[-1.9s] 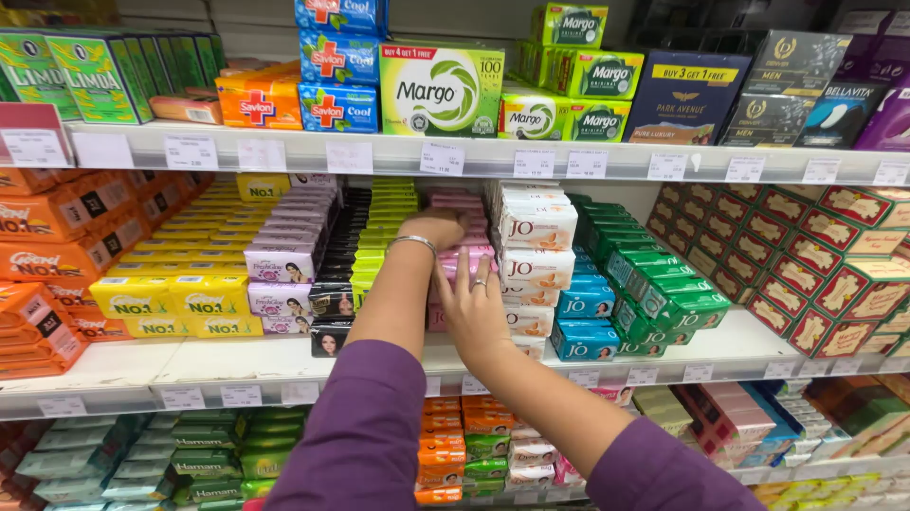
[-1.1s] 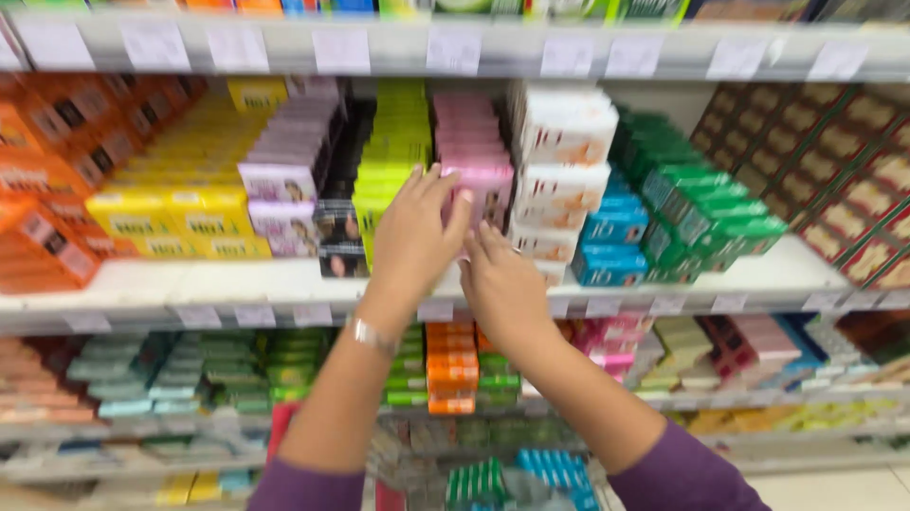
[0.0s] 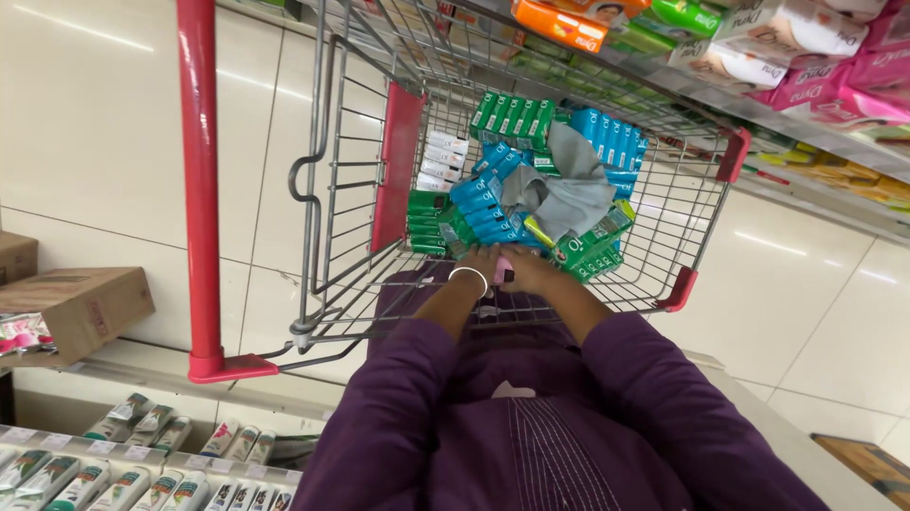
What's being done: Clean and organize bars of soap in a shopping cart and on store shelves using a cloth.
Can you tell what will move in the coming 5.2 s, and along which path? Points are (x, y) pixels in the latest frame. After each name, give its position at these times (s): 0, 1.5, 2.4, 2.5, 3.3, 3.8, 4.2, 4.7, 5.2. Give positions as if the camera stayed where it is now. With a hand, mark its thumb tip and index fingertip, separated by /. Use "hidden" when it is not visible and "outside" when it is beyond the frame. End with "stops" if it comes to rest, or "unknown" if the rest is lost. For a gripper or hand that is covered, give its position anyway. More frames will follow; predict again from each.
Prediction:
pink JO soap multipack: (503, 270) (492, 237) (487, 242) (466, 230) (467, 236) (467, 191) (468, 173) (543, 147) hidden
grey cloth: (564, 187) (540, 195) (551, 226) (540, 246) (566, 276) (541, 282) (541, 258) (564, 272) (564, 272)
left hand: (489, 296)/(496, 240) (474, 190)/(504, 191) (470, 218)/(504, 215) (453, 191)/(500, 186) (461, 203)/(485, 200) (424, 167)/(460, 152) (422, 172)/(442, 166) (493, 180)/(488, 138) unknown
right hand: (500, 290)/(498, 247) (515, 219)/(521, 179) (538, 183)/(535, 144) (507, 231)/(519, 185) (506, 243)/(525, 189) (532, 241)/(527, 206) (559, 231)/(577, 194) (562, 202)/(590, 144) unknown

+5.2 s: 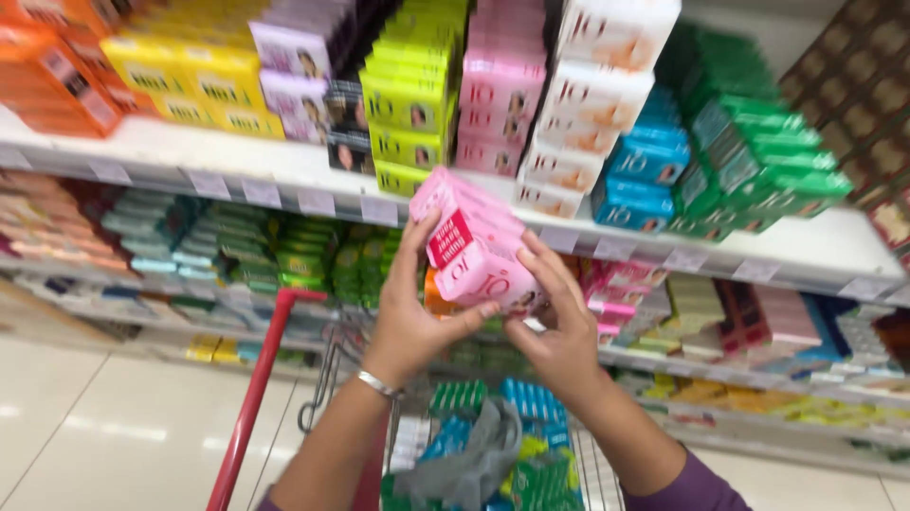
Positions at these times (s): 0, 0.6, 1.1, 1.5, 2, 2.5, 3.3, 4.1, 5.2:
pink JO soap multipack: (475, 244) (511, 41) (517, 108) (517, 66) (529, 58) hidden hidden hidden hidden
grey cloth: (469, 457) (469, 457) (469, 457) (469, 457) (469, 457) (469, 457) (469, 457) (469, 457) (513, 446)
blue JO soap multipack: (533, 402) (533, 402) (533, 402) (533, 402) (533, 402) (533, 402) (546, 434) (537, 438) outside
left hand: (491, 310)/(430, 213) (497, 92)/outside (497, 163)/(485, 110) (499, 90)/(496, 82) (519, 86)/(511, 64) unknown
right hand: (507, 318)/(527, 248) (535, 110)/(523, 37) (538, 176)/(525, 126) (530, 129)/(524, 74) (526, 135)/(535, 88) (530, 223)/(530, 171) (575, 456)/(580, 443) (557, 429)/(562, 447) (509, 489)/(497, 462)

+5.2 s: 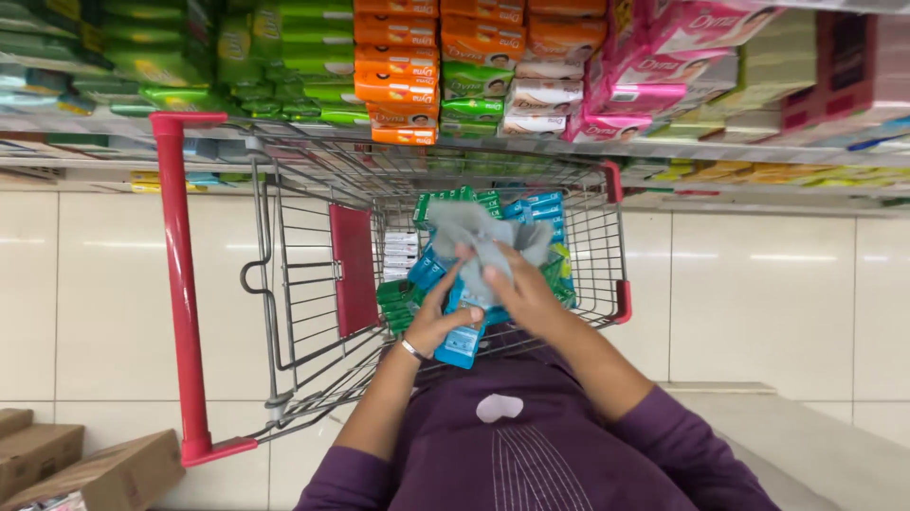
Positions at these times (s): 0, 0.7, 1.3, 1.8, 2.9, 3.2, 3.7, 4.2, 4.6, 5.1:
grey cloth: (481, 241) (483, 247) (481, 278) (493, 255) (494, 283) (484, 298) stops
blue JO soap multipack: (464, 315) (445, 272) (434, 263) (457, 264) (443, 255) (450, 266) (534, 257) (621, 226) outside outside
left hand: (477, 315)/(464, 264) (407, 249)/(457, 239) (421, 250)/(446, 234) (427, 237)/(423, 212) (406, 232)/(442, 217) (439, 269)/(450, 224) (534, 314)/(526, 208) (649, 286)/(604, 237) (697, 45)/outside outside
right hand: (484, 274)/(470, 247) (480, 248)/(468, 231) (474, 290)/(476, 244) (479, 271)/(494, 218) (494, 281)/(491, 240) (527, 292)/(525, 263) (567, 265)/(545, 215) (615, 304)/(635, 207) (731, 58)/outside outside

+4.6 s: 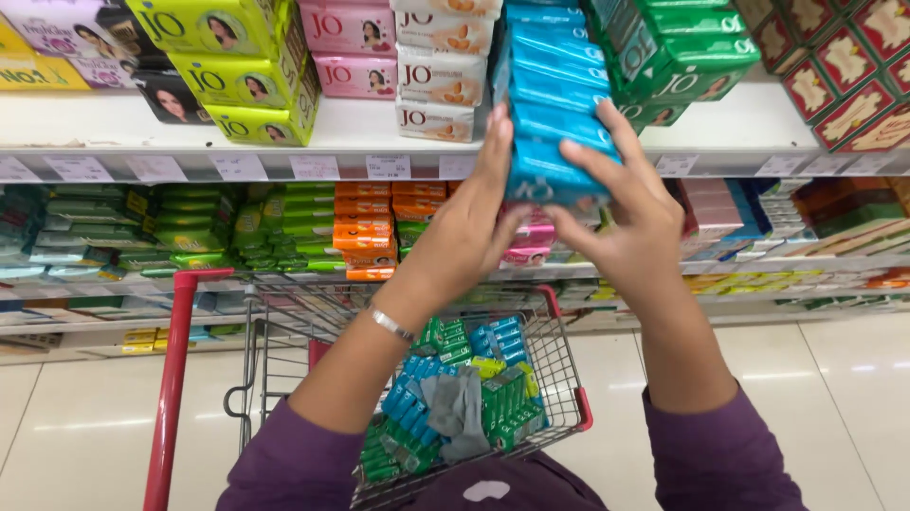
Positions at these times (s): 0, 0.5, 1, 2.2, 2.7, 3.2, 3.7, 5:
grey cloth: (456, 409) (456, 409) (456, 409) (456, 409) (456, 409) (456, 409) (482, 413) (441, 433)
blue JO soap multipack: (559, 125) (544, 63) (555, 122) hidden hidden hidden hidden hidden
blue JO soap multipack: (496, 336) (496, 336) (496, 336) (493, 335) (493, 331) (460, 335) (415, 387) (419, 394)
left hand: (529, 211)/(502, 120) (518, 128)/(528, 74) (523, 126)/(534, 105) (482, 347)/(472, 325) (490, 339)/(466, 325) (472, 339)/(442, 336) (389, 366)/(406, 358) (387, 361)/(419, 354)
right hand: (546, 216)/(565, 150) (549, 126)/(553, 77) (577, 109)/(575, 95) (474, 363)/(489, 355) (469, 363)/(495, 350) (463, 380)/(479, 356) (509, 405)/(501, 405) (445, 411)/(449, 363)

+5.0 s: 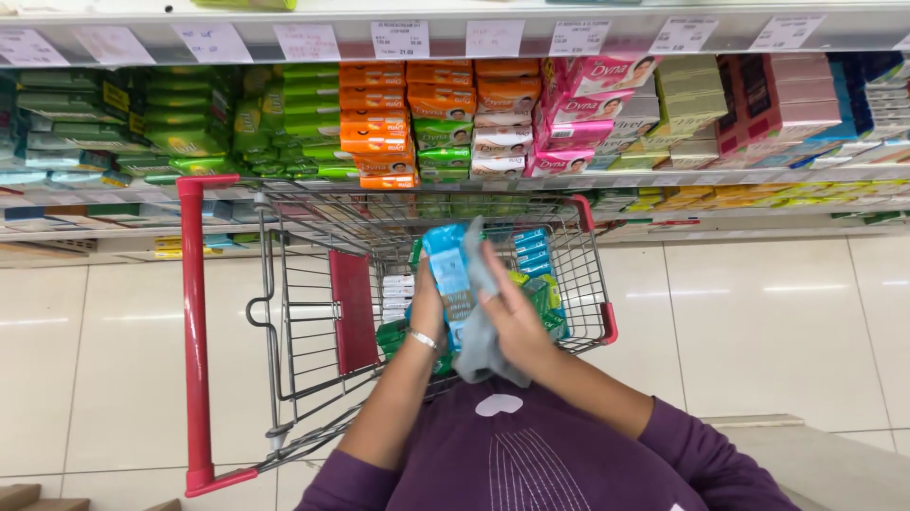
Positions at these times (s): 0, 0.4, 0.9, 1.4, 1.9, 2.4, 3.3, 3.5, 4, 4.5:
grey cloth: (483, 315) (477, 305) (511, 247) (489, 297) (471, 258) (476, 266) (481, 322) stops
blue JO soap multipack: (452, 281) (448, 287) (487, 311) (433, 268) (427, 280) (430, 262) (511, 249) (603, 118) outside outside
left hand: (417, 248)/(450, 242) (427, 277)/(460, 259) (464, 312)/(488, 277) (389, 256)/(373, 232) (413, 271)/(410, 260) (421, 271)/(422, 267) (505, 278)/(470, 211) (567, 246)/(548, 108) (592, 23)/outside outside
right hand: (485, 295)/(486, 246) (479, 300)/(489, 248) (517, 263)/(499, 244) (497, 279)/(479, 253) (465, 285)/(459, 250) (452, 324)/(442, 289) (518, 316)/(526, 261) (584, 231)/(630, 173) (605, 23)/outside outside

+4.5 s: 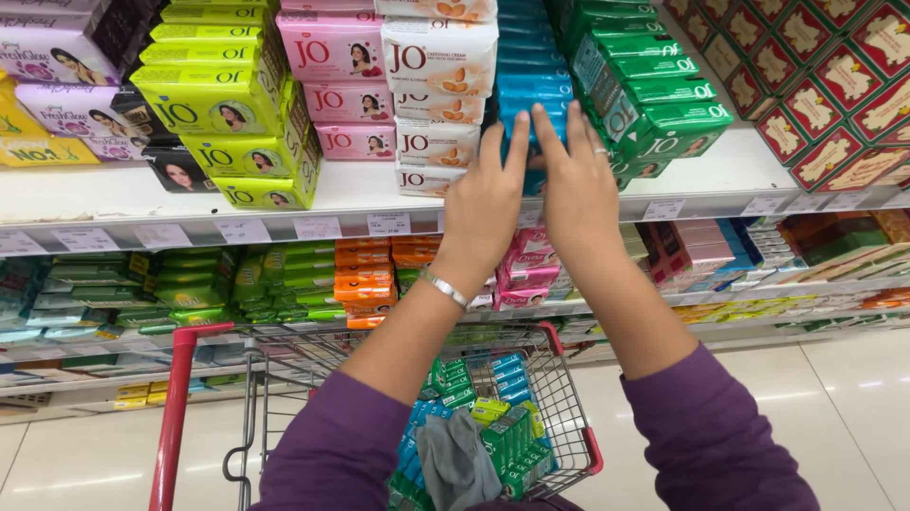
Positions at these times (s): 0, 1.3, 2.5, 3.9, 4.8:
grey cloth: (456, 457) (456, 457) (456, 457) (446, 429) (463, 433)
blue JO soap multipack: (510, 379) (510, 388) (494, 387) (418, 498) (400, 440)
left hand: (509, 169)/(519, 113) (503, 405)/(498, 390) (495, 375)/(494, 391) (413, 453)/(444, 428) (384, 433)/(416, 416)
right hand: (555, 167)/(539, 107) (524, 406)/(531, 394) (520, 380)/(512, 385) (430, 423)/(436, 404) (446, 466)/(443, 435)

